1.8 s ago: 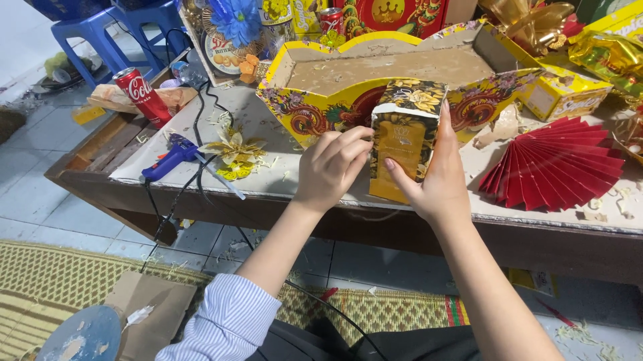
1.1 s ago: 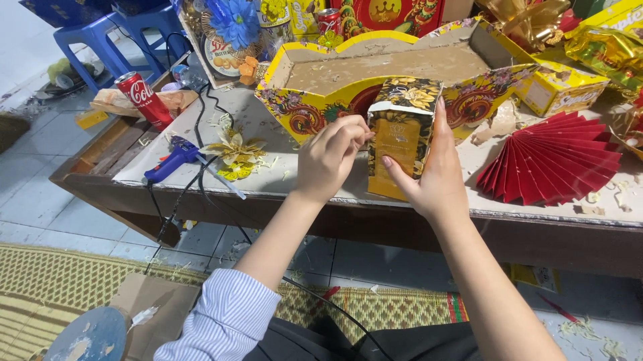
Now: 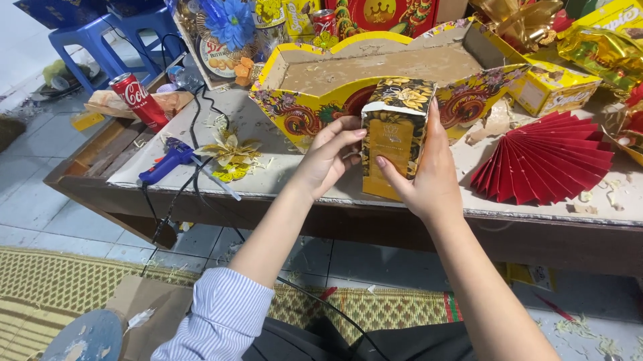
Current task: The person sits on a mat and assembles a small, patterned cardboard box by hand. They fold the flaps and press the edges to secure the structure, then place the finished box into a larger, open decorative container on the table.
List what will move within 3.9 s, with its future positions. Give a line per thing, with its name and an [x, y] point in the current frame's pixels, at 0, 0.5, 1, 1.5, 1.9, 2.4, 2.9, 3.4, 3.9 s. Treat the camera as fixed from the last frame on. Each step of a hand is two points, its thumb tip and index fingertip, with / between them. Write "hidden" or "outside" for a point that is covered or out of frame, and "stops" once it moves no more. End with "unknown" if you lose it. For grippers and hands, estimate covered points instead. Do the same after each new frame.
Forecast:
left hand: [366, 133]/[364, 122] [370, 138]/[368, 138] [365, 133]/[362, 145] [371, 130]/[361, 144] [373, 124]/[362, 142] [374, 120]/[365, 136] [361, 126]/[354, 132] [367, 137]/[364, 138] [361, 133]/[355, 140]

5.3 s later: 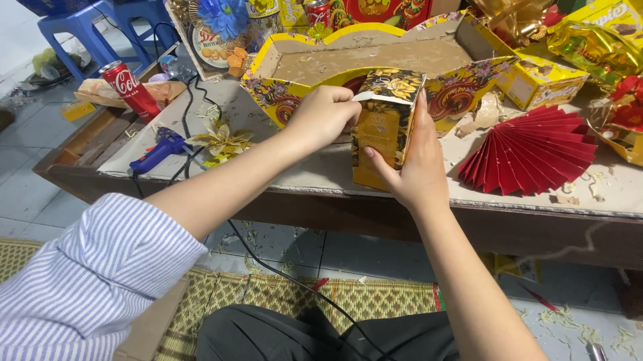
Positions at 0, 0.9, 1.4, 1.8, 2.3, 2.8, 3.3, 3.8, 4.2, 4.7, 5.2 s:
left hand: [356, 114]/[354, 127] [351, 118]/[353, 127] [322, 133]/[343, 112] [348, 125]/[346, 118] [349, 128]/[345, 124] [351, 127]/[347, 127] [346, 126]/[340, 128] [343, 134]/[343, 123] [347, 128]/[346, 123] stops

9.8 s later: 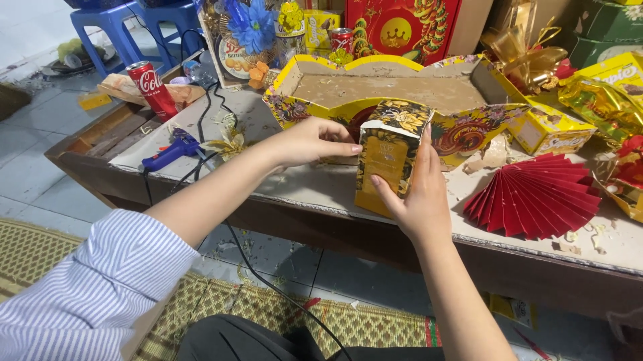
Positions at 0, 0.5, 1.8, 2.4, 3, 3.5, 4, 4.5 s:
left hand: [356, 151]/[353, 151] [354, 153]/[346, 145] [343, 165]/[350, 159] [358, 153]/[346, 142] [364, 146]/[361, 149] [361, 149]/[355, 147] [357, 149]/[349, 152] [356, 151]/[344, 150]

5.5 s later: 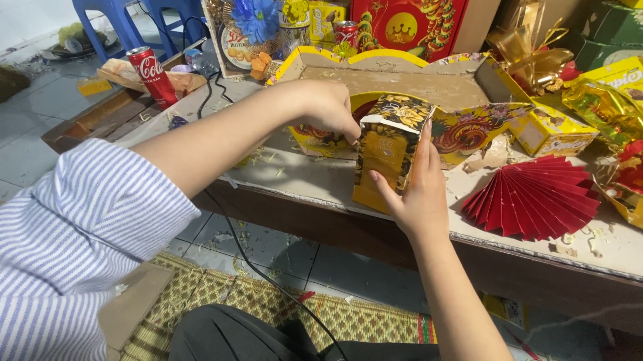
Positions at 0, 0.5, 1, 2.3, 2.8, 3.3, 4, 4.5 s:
left hand: [350, 141]/[339, 142] [354, 144]/[345, 146] [357, 148]/[349, 147] [362, 142]/[361, 148] [362, 141]/[363, 146] [365, 146]/[354, 150] [350, 148]/[350, 151] [309, 146]/[309, 143]

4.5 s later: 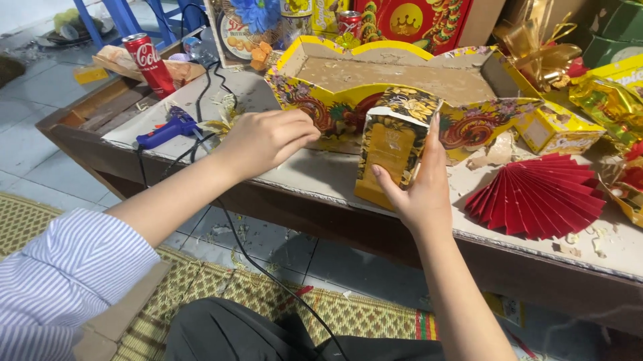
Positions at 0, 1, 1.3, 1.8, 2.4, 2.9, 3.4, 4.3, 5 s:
left hand: [311, 137]/[312, 134] [300, 138]/[299, 136] [305, 136]/[304, 138] [359, 148]/[360, 143] [360, 153]/[362, 144] [362, 149]/[361, 147] [362, 146]/[364, 147] [354, 154]/[358, 145] [369, 142]/[363, 150]

